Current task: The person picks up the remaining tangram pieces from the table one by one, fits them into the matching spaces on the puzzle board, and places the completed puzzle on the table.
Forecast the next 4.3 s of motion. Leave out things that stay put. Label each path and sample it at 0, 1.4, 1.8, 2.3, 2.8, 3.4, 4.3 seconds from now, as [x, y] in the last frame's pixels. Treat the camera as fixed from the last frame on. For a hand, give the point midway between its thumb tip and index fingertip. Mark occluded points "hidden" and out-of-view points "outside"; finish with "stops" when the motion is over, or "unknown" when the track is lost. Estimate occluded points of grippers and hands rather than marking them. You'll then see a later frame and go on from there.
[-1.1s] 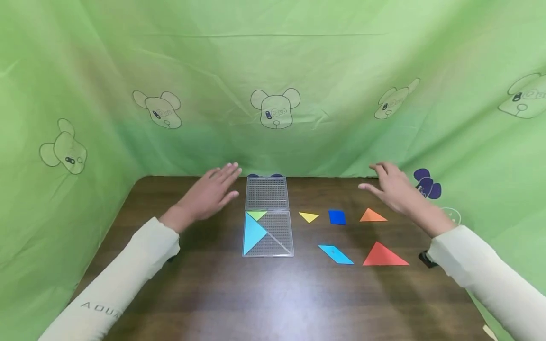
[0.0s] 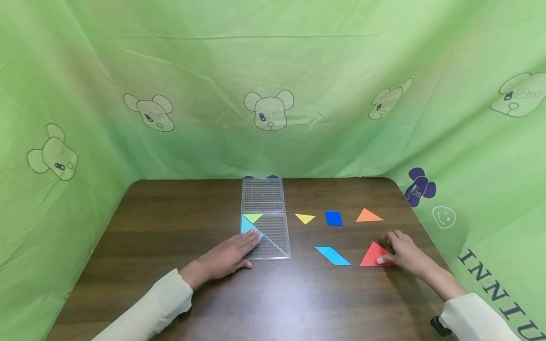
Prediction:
large red triangle tangram piece: [378, 257] [382, 253] [381, 249] [373, 235] [360, 230] [339, 228] [316, 227]
right hand: [388, 253] [392, 250] [392, 248] [387, 235] [373, 228] [351, 225] [327, 222]

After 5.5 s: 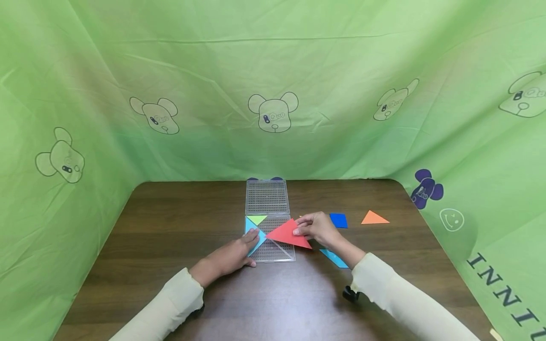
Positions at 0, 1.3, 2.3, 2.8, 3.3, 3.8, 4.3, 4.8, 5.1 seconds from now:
large red triangle tangram piece: [290, 235] [272, 249] stops
right hand: [299, 230] [278, 245] stops

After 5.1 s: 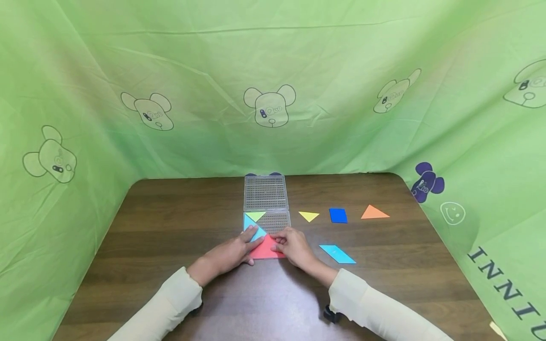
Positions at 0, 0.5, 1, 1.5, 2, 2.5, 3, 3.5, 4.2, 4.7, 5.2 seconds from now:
dark blue square tangram piece: [338, 215] [338, 215] [338, 215] [339, 215] [342, 215] [340, 209] [329, 203] [321, 200] [303, 202] [293, 205] [285, 209]
right hand: [277, 244] [301, 229] [336, 214] [342, 216] [345, 211] [347, 204] [340, 200] [331, 197] [313, 198] [303, 201] [293, 204]

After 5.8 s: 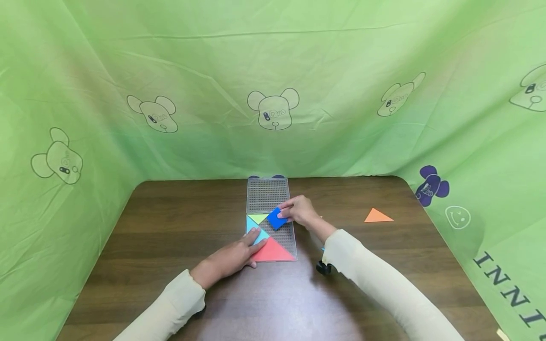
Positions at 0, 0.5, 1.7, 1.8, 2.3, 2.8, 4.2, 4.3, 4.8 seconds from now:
light blue parallelogram tangram piece: [340, 257] [340, 257] [340, 257] [340, 257] [340, 257] [340, 257] [336, 253] [333, 250] [317, 236]
right hand: [283, 213] [276, 217] [275, 218] [275, 219] [273, 219] [302, 223] [339, 251] [336, 248] [320, 231]

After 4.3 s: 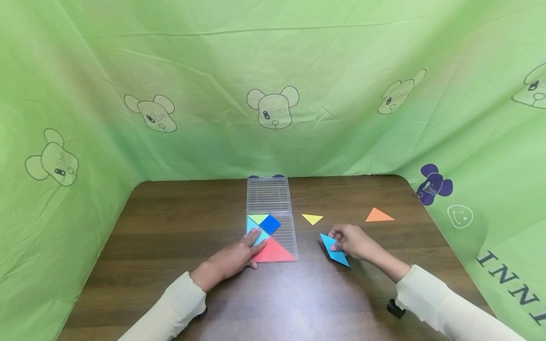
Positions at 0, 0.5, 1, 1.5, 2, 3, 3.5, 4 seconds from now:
light blue parallelogram tangram piece: [334, 250] [318, 236] [300, 230] [290, 230] [290, 236] stops
right hand: [337, 248] [321, 231] [304, 223] [295, 223] [291, 226] [288, 229] stops

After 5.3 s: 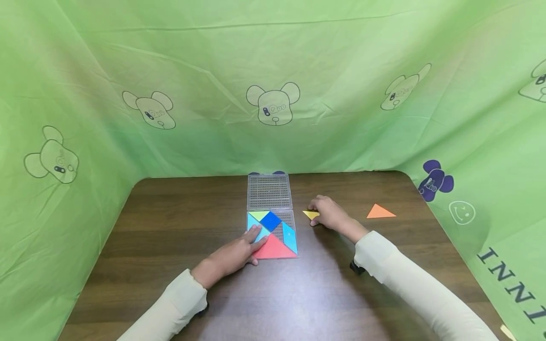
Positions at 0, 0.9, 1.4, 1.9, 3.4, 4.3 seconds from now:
small yellow triangle tangram piece: [312, 214] [317, 216] [305, 212] [294, 213] [278, 231] [279, 232]
right hand: [316, 217] [322, 216] [312, 210] [300, 212] [284, 228] [283, 227]

